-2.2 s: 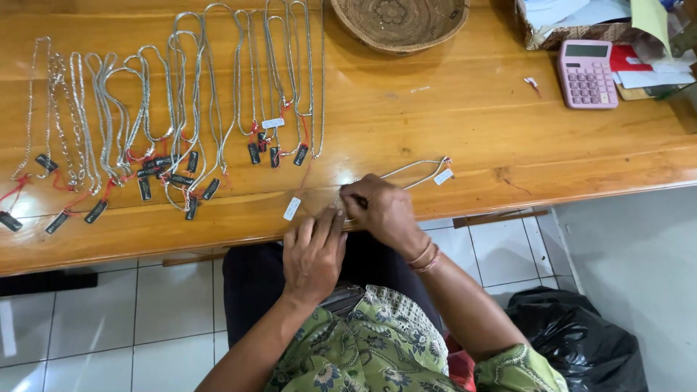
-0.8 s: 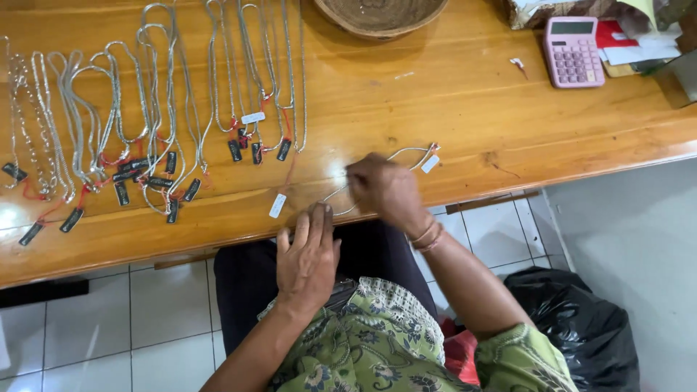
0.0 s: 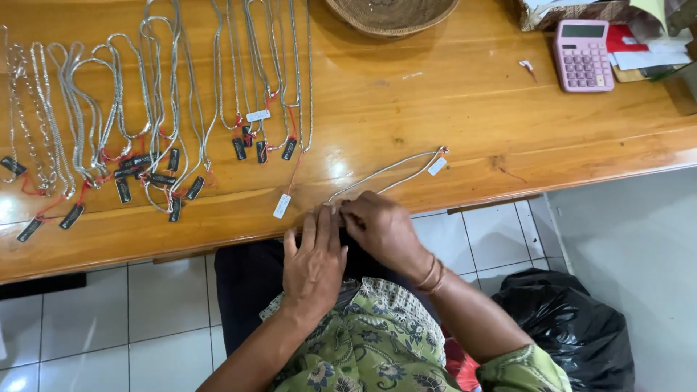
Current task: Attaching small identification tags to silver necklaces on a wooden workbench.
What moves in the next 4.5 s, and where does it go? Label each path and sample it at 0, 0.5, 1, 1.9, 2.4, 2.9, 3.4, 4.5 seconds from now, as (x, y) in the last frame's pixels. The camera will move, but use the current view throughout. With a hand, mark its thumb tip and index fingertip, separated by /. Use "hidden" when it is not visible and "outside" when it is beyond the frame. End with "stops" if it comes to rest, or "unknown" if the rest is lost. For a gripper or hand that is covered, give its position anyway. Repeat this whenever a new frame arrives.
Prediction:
silver necklace with white tag: (386, 176) (386, 178) (391, 177) (381, 187) (351, 177) (380, 170) (375, 169) (348, 173)
small maroon polishing cloth: (342, 209) (342, 211) (334, 195) (432, 172) hidden hidden hidden (373, 158)
left hand: (345, 244)/(334, 209) (346, 247)/(334, 210) (344, 246)/(332, 212) (336, 220)/(334, 222) (373, 217)/(345, 131) (339, 215)/(343, 206) (336, 212)/(320, 180) (323, 200)/(319, 186)
right hand: (345, 219)/(342, 212) (342, 219)/(342, 213) (334, 204)/(331, 196) (436, 171)/(424, 173) (379, 161)/(370, 178) (422, 135)/(422, 148) (447, 142)/(434, 132) (370, 163)/(372, 153)

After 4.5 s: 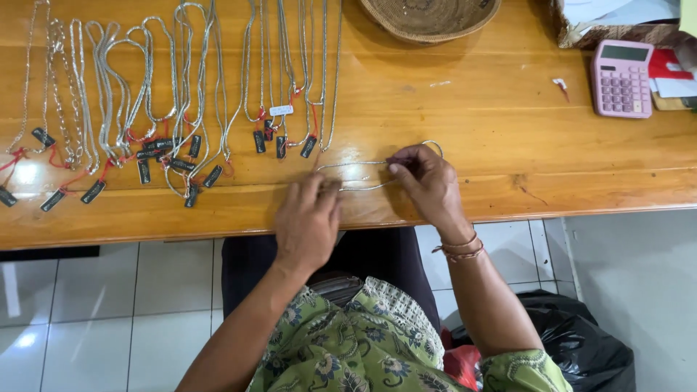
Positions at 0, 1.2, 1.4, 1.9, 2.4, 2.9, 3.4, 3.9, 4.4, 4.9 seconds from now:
silver necklace with white tag: (368, 175) (347, 190) (349, 192) (371, 178) (373, 178) (377, 175) (360, 186) (398, 168) (395, 170) (402, 165)
small maroon polishing cloth: (394, 163) hidden hidden (389, 153) (405, 147) (405, 146) hidden hidden hidden (356, 180)
left hand: (340, 200)/(337, 185) (339, 230)/(328, 205) stops
right hand: (391, 168)/(394, 157) (350, 171)/(347, 168) (361, 178)/(356, 176) (395, 155)/(389, 153) (410, 148)/(411, 145) (409, 149)/(405, 146) (375, 176)/(370, 163) (337, 196)/(333, 194) (336, 200)/(332, 198) (358, 183)/(351, 180)

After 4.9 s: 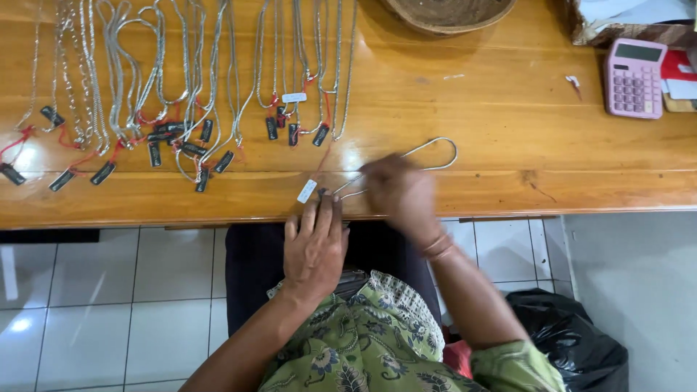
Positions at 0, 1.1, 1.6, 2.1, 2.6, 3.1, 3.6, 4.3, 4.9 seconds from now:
silver necklace with white tag: (414, 157) (390, 173) (400, 202) (402, 216) (395, 219) (396, 228) (399, 233) (392, 271) (405, 294)
small maroon polishing cloth: (366, 171) (449, 169) (408, 227) (420, 234) (410, 246) (414, 227) (397, 262) (411, 284) (416, 302)
left hand: (347, 226)/(336, 198) (344, 205)/(337, 206) (395, 216)/(398, 226) (397, 244)/(402, 243) (413, 245)/(417, 247) (379, 241)/(387, 224) (387, 264)/(391, 237) (395, 287)/(393, 263) (404, 299)/(377, 306)
right hand: (368, 174)/(361, 171) (447, 170)/(447, 168) (412, 231)/(411, 219) (421, 235)/(426, 230) (411, 254)/(412, 240) (419, 241)/(414, 228) (395, 269)/(393, 252) (418, 280)/(409, 287) (422, 293)/(412, 307)

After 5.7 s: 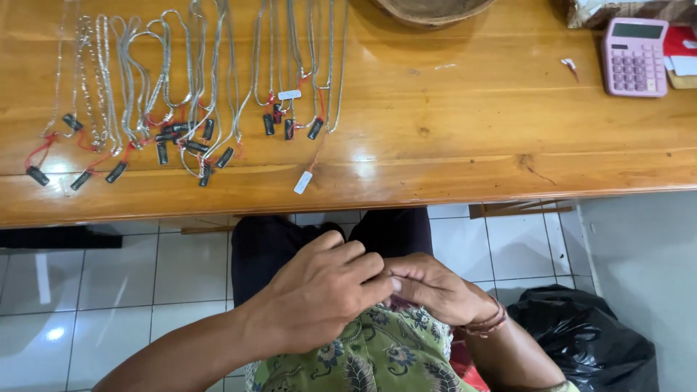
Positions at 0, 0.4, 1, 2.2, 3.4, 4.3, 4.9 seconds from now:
silver necklace with white tag: (390, 281) (386, 271) (371, 267) (365, 264) (375, 282) (373, 290) (378, 290)
small maroon polishing cloth: (390, 298) (390, 299) hidden (393, 271) (398, 290) (387, 289) (384, 304)
left hand: (359, 285)/(374, 289) (366, 281)/(371, 289) (358, 269)/(333, 286) (342, 257)/(343, 270) (359, 280)/(343, 292) (367, 293)/(357, 289) (374, 292)/(353, 302)
right hand: (391, 282)/(386, 299) (386, 287)/(397, 304) (393, 270)/(392, 280) (398, 259)/(377, 269) (402, 279)/(400, 293) (391, 280)/(382, 290) (389, 298)/(388, 308)

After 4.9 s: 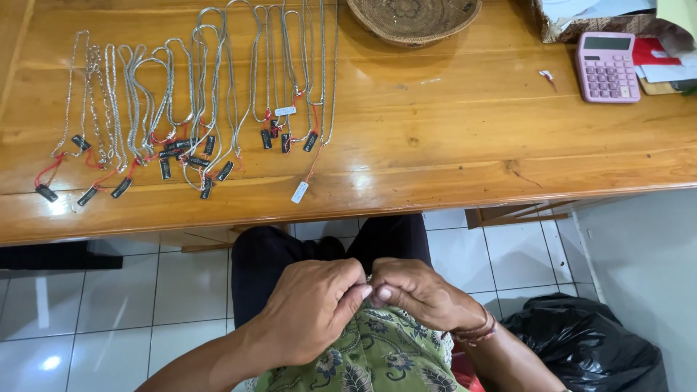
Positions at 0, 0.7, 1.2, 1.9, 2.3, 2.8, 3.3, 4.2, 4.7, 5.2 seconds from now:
silver necklace with white tag: (370, 285) (364, 272) (365, 271) (375, 286) (371, 284) (365, 292) (368, 289) (369, 292) (360, 273) (359, 267)
small maroon polishing cloth: (377, 298) (376, 286) (375, 278) (397, 298) (385, 296) (376, 305) (377, 298) (379, 287) (371, 265) (374, 270)
left hand: (367, 287)/(347, 299) (358, 269)/(347, 277) (363, 274)/(350, 293) (365, 291)/(335, 310) (369, 294)/(340, 310) (359, 289)/(331, 309) (357, 283)/(344, 296) (362, 293)/(337, 313) (357, 275)/(335, 296) (354, 268)/(328, 291)
right hand: (381, 291)/(381, 303) (383, 276)/(371, 291) (379, 272)/(376, 282) (401, 290)/(399, 305) (393, 293)/(393, 306) (381, 302)/(381, 311) (385, 295)/(381, 298) (379, 297)/(361, 274) (380, 255)/(364, 248) (380, 266)/(360, 251)

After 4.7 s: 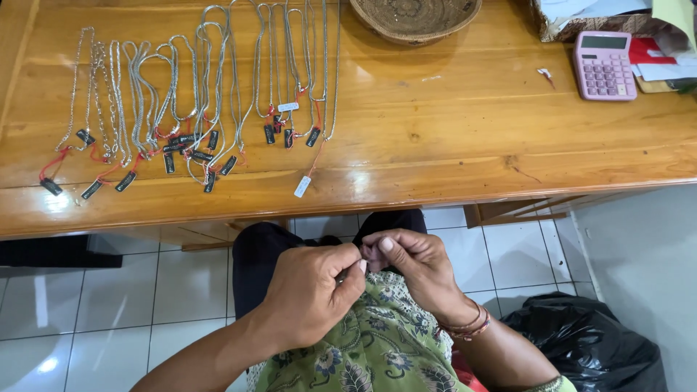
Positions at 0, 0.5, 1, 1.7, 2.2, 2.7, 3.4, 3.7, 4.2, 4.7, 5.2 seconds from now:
silver necklace with white tag: (363, 262) (362, 256) hidden hidden hidden hidden (371, 286) (380, 296) (383, 286) (385, 298) (378, 305)
small maroon polishing cloth: (374, 256) (376, 260) (378, 261) (377, 275) (377, 270) (381, 280) (379, 300) (386, 305) (398, 297) (405, 305) (397, 306)
left hand: (360, 264)/(339, 285) (358, 257)/(332, 280) (364, 253)/(338, 276) (371, 265)/(347, 280) (367, 264)/(346, 283) (367, 261)/(344, 282) (365, 283)/(345, 298) (376, 294)/(367, 307) (373, 288)/(340, 299) (371, 299)/(337, 307) (364, 305)/(331, 312)
right hand: (382, 245)/(366, 240) (383, 255)/(363, 241) (399, 254)/(374, 248) (381, 271)/(368, 279) (383, 262)/(376, 285) (393, 276)/(376, 288) (384, 290)/(385, 312) (389, 290)/(381, 310) (405, 286)/(399, 307) (406, 293)/(412, 314) (399, 295)/(399, 316)

